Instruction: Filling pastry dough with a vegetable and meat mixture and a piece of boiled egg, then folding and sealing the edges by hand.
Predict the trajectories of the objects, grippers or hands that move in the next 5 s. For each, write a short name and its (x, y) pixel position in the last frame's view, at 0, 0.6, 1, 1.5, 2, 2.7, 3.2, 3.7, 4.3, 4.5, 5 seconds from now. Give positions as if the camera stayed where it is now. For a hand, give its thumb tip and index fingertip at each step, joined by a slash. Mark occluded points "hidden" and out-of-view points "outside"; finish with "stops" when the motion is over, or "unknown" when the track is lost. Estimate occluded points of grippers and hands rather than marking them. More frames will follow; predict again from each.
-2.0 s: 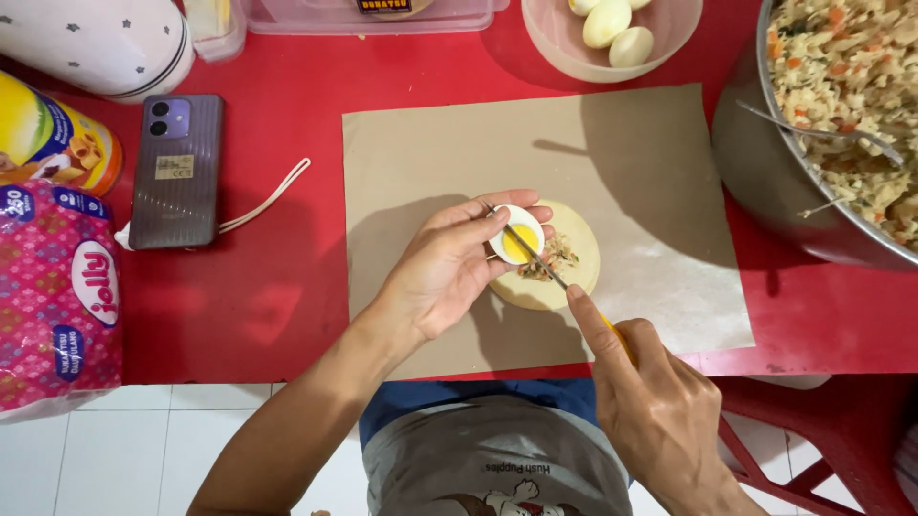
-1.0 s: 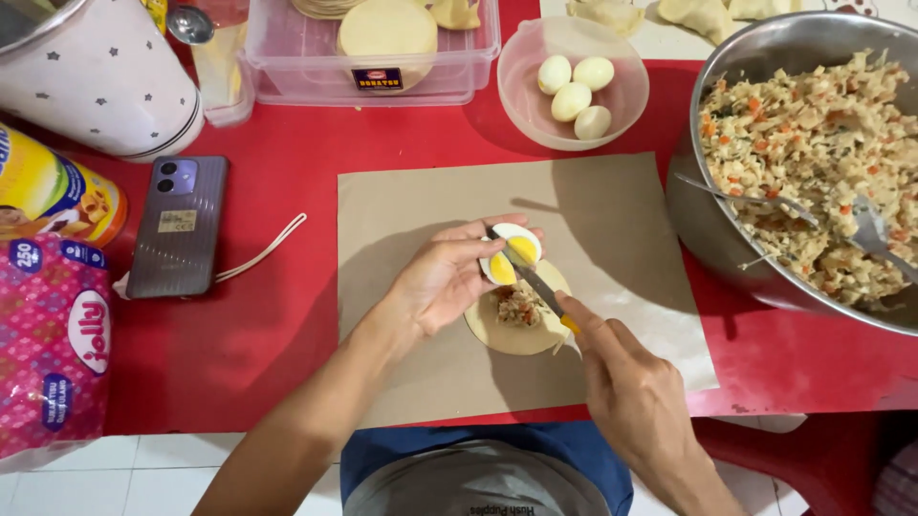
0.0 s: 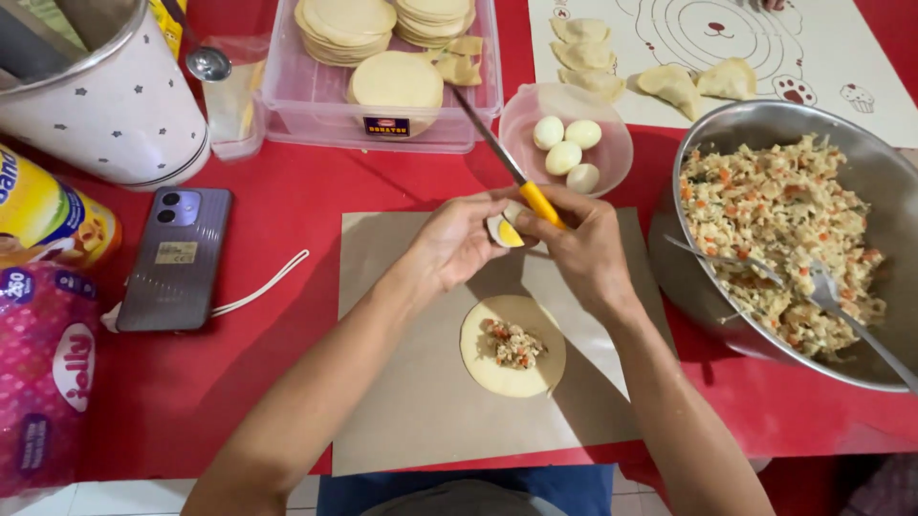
yellow-handled knife: (514, 169) (529, 107) (522, 109) (517, 234) (518, 379) (525, 383) (530, 386) (532, 387) (530, 383) (525, 381) (522, 378)
boiled egg quarter: (521, 218) (532, 160) (524, 169) (516, 165) stops
thin boiled egg wedge: (505, 231) (497, 214) (477, 243) (429, 297) (448, 318) (470, 322) (478, 321) (486, 321) (486, 323) (481, 324) (477, 326)
thin boiled egg wedge: hidden hidden hidden hidden hidden (460, 338) (465, 338) (470, 339) (481, 348) (480, 350) (472, 355)
left hand: (511, 198)/(525, 187) (501, 187)/(514, 178) (478, 217)/(500, 207) (452, 311)/(468, 260) (463, 338)/(470, 285) (477, 346)/(484, 292) (481, 342)/(489, 295) (485, 342)/(495, 296) (486, 344)/(491, 295) (480, 347)/(483, 292) (473, 352)/(479, 298)
right hand: (508, 221)/(512, 188) (529, 155)/(535, 132) (527, 163)/(533, 152) (534, 269)/(532, 222) (566, 412)/(539, 384) (580, 413)/(545, 387) (586, 414)/(547, 389) (588, 414)/(548, 391) (591, 412)/(541, 385) (600, 420)/(535, 381) (604, 418)/(535, 384)

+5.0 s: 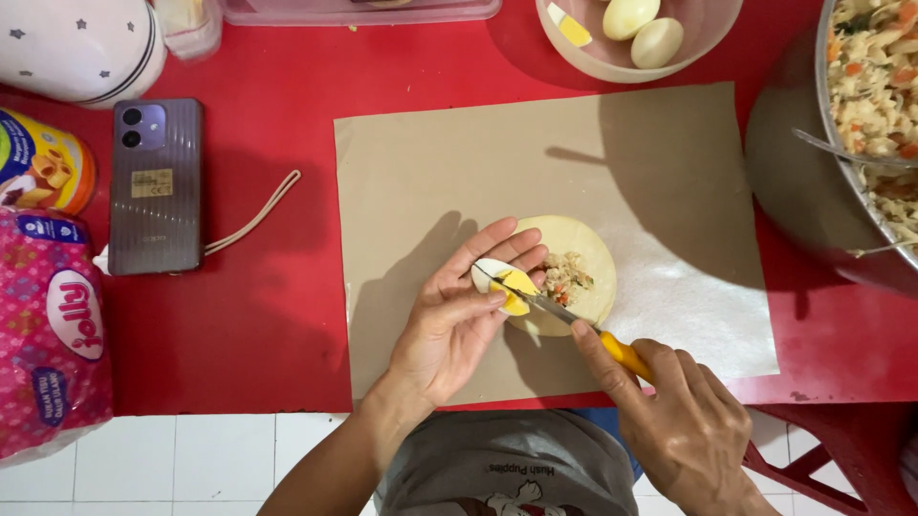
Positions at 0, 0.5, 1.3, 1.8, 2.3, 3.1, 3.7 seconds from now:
yellow-handled knife: (568, 317) (586, 325) (617, 323) (623, 322) (641, 205) outside outside
thin boiled egg wedge: (509, 277) (531, 283) (549, 278) (546, 288) (556, 294) stops
thin boiled egg wedge: (506, 298) (489, 314) (488, 317) (488, 311) (491, 270) (554, 61) (587, 47)
left hand: (507, 297)/(515, 226) (494, 309)/(511, 254) (496, 300)/(520, 258) (489, 293)/(508, 245) (464, 229)/(509, 194) outside outside
right hand: (669, 364)/(585, 328) (651, 369)/(615, 329) (658, 344)/(616, 305) (664, 335)/(619, 306) (665, 239)/(649, 183) (598, 49)/outside (577, 2)/outside

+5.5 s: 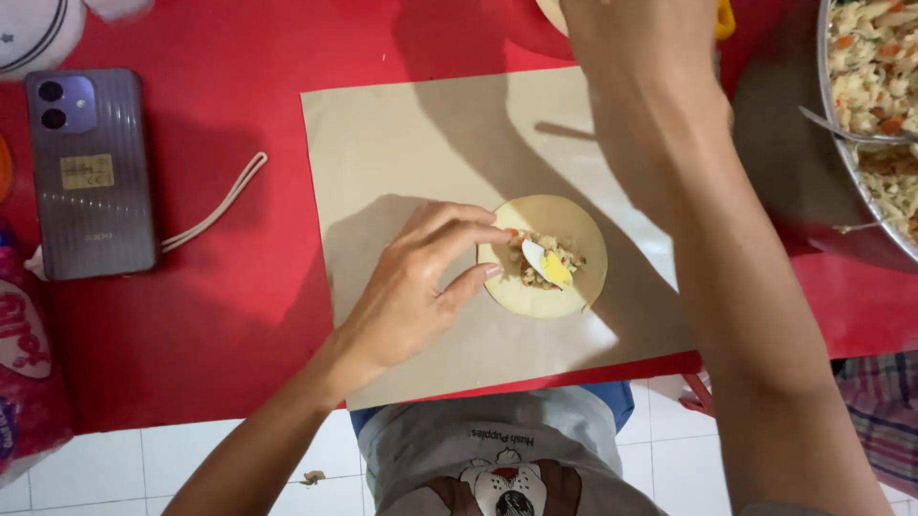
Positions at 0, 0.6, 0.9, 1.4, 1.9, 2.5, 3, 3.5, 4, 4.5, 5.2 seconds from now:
yellow-handled knife: (721, 14) outside stops
small metal spoon with patterned handle: (865, 138) (865, 138) (865, 138) (865, 138) (865, 138) (898, 131) outside outside (597, 355) (574, 344) (568, 334)
large metal spoon: outside outside outside outside outside outside outside outside (785, 337) (720, 316) (702, 319)
left hand: (494, 268)/(510, 238) (535, 284)/(568, 211) (545, 279)/(566, 200) (537, 293)/(567, 195) (632, 197)/(654, 133) (843, 107)/(819, 101) (859, 116)/outside outside (534, 383)/(533, 378) (522, 372)/(527, 382) (510, 369)/(530, 377)
right hand: (570, 4)/(585, 32) (550, 285)/(572, 226) (557, 283)/(573, 219) (680, 285)/(697, 255) outside outside outside outside (791, 320)/(787, 314) (760, 307)/(748, 300) (757, 309)/(735, 306)

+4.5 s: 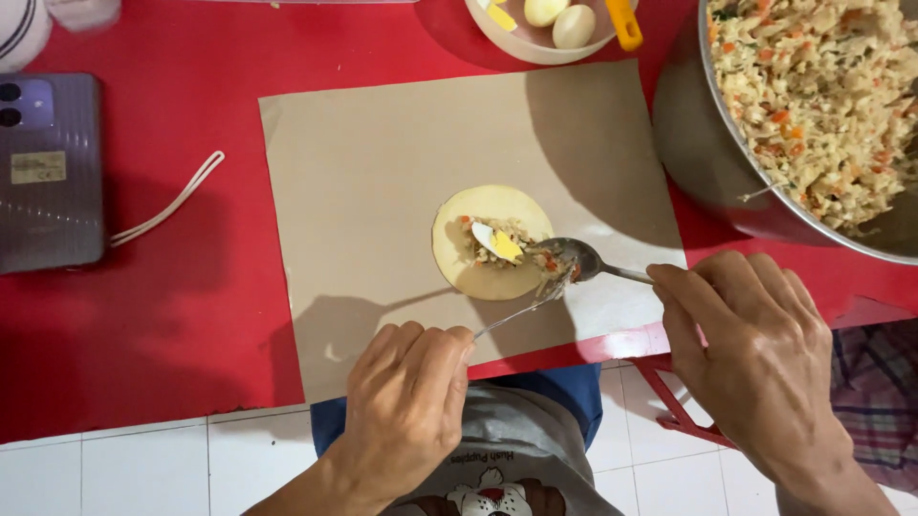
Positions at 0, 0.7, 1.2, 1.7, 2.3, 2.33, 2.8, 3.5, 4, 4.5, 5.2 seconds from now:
small metal spoon with patterned handle: (505, 317) (502, 311) (506, 307) (510, 314) (526, 321) (529, 320) (778, 114) (751, 90) stops
large metal spoon: (620, 271) (603, 275) (638, 248) (594, 238) (690, 196) (715, 191) (908, 159) hidden hidden hidden hidden
brown paper sheet: (473, 226) (473, 226) (473, 226) (473, 226) (473, 226) (473, 226) (473, 226) (473, 226) (473, 217) (477, 216) (486, 241)
left hand: (456, 343)/(463, 354) (447, 344)/(467, 352) (479, 333)/(477, 356) (481, 341)/(485, 349) (488, 355)/(488, 361) (491, 358)/(489, 362) (749, 88)/outside (451, 164)/(449, 159) (431, 198)/(439, 184) (477, 201)/(475, 194) (470, 193)/(477, 167)
right hand: (673, 281)/(663, 275) (670, 283)/(652, 281) (733, 248)/(690, 255) (690, 215)/(629, 237) (753, 205)/(753, 192) (770, 200)/(774, 188) (911, 229)/(901, 243) (606, 269)/(599, 232) (521, 203)/(519, 193) (507, 198)/(503, 186) (502, 191)/(501, 167)

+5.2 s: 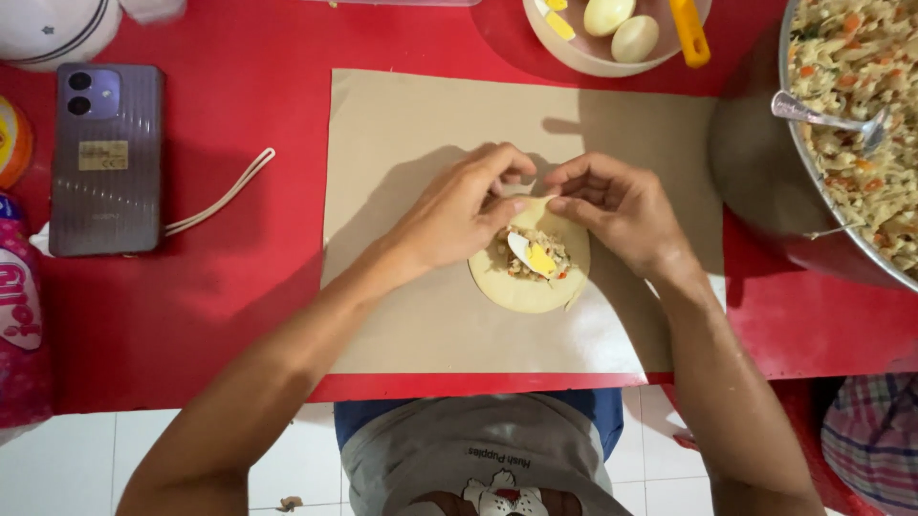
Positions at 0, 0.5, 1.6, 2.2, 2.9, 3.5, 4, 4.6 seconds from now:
thin boiled egg wedge: (532, 255) (532, 255) (532, 255) (532, 255) (532, 255) (532, 255) (548, 286) (553, 290)
round pastry dough with filling: (529, 255) (527, 251) (539, 271) (542, 268) (537, 269) (540, 273) (547, 283) (544, 289)
brown paper sheet: (519, 229) (519, 229) (519, 229) (519, 229) (519, 229) (519, 229) (519, 229) (532, 269)
left hand: (517, 206)/(527, 181) (490, 297)/(491, 297) (538, 329)/(535, 267) (538, 316)/(549, 280) (540, 222)/(537, 215) (547, 232)/(547, 232) (551, 265)/(571, 240) (541, 281)/(566, 226)
right hand: (548, 205)/(548, 180) (566, 249)/(575, 232) (554, 308)/(551, 325) (553, 295)/(554, 302) (554, 298)/(553, 308) (557, 299)/(555, 311) (561, 291)/(553, 304) (559, 290)/(565, 290)

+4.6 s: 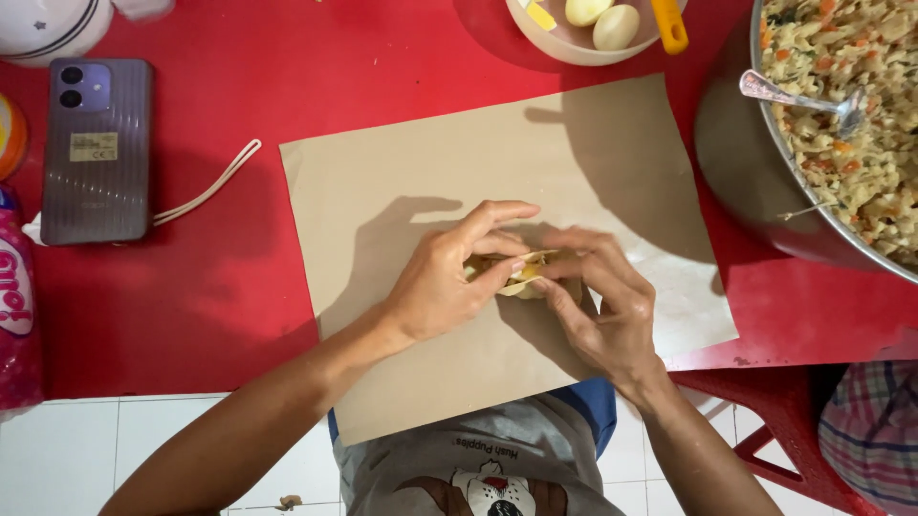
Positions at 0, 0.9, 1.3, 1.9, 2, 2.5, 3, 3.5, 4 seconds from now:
thin boiled egg wedge: (525, 271) hidden hidden hidden hidden (469, 293) (465, 296) (465, 295) (462, 286)
round pastry dough with filling: (519, 272) (521, 285) (517, 274) (499, 295) (498, 297) (484, 298) (480, 303) (474, 303) (469, 297)
brown paper sheet: (503, 251) (507, 283) stops
left hand: (518, 266)/(540, 210) (514, 274)/(530, 224) (504, 287)/(456, 187) (504, 306)/(493, 267) (500, 307)/(490, 268) (506, 324)/(481, 262) (503, 319)/(479, 262) (502, 318)/(480, 269) (498, 307)/(475, 266)
right hand: (535, 273)/(540, 273) (522, 275)/(529, 265) (546, 260)/(553, 255) (538, 338)/(571, 272) (540, 340)/(581, 293) (532, 334)/(550, 316) (521, 338)/(543, 297) (534, 330)/(542, 318) (513, 329)/(545, 289)

